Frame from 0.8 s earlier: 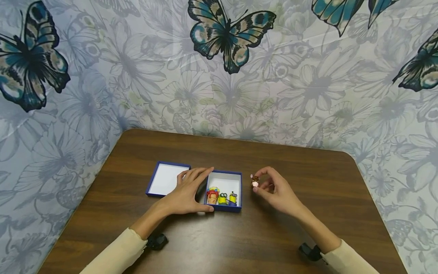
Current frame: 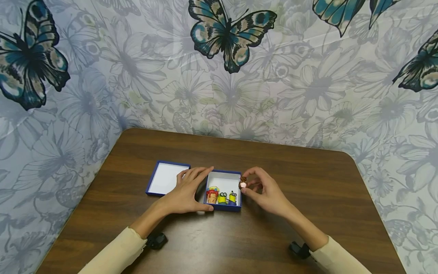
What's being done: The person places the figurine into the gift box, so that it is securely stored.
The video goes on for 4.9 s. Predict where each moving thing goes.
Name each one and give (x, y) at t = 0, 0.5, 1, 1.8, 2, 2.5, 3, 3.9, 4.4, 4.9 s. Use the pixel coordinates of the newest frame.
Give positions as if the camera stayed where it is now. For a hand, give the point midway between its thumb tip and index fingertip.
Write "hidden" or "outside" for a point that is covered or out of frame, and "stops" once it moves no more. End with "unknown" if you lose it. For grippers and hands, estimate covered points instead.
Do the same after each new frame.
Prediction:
small brown monkey figurine: (243, 183) (238, 183) (234, 183) (228, 184) stops
right hand: (237, 184) (232, 184) (228, 184) (222, 184) (221, 185) (220, 186) (220, 186) (225, 184) (233, 184) (241, 183)

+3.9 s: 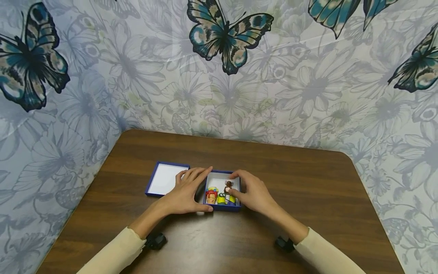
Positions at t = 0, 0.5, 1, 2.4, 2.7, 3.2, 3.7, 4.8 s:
left hand: (207, 187) (207, 188) (196, 187) (154, 185) (150, 181) (149, 182) (153, 180) (156, 177)
right hand: (224, 184) (232, 184) (239, 183) unknown

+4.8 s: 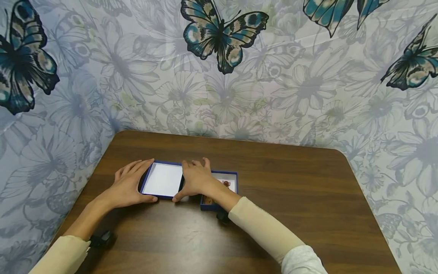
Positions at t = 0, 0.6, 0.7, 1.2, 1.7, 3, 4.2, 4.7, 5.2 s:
blue gift box lid with white interior: (163, 180) (170, 176) (171, 176) (186, 174) (204, 175) (223, 180) (220, 176) (225, 174) (225, 168)
left hand: (151, 179) (157, 176) (158, 175) (169, 175) (183, 176) (201, 181) (197, 173) stops
right hand: (172, 179) (181, 175) (183, 175) (197, 172) (216, 173) (237, 179) stops

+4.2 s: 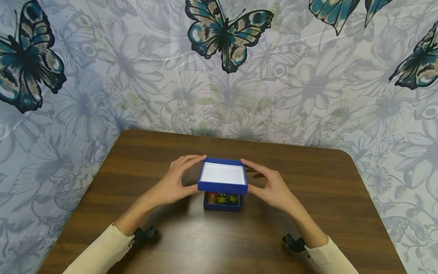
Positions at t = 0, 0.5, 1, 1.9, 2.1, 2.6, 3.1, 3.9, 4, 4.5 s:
blue gift box lid with white interior: (223, 176) (229, 173) (228, 167) (228, 166) (228, 166) (230, 166) (227, 164) (226, 167) (226, 169) (225, 176)
right hand: (236, 174) (238, 175) (238, 176) (242, 167) (243, 164) (246, 164) (239, 171) (239, 173) (238, 173) (235, 180)

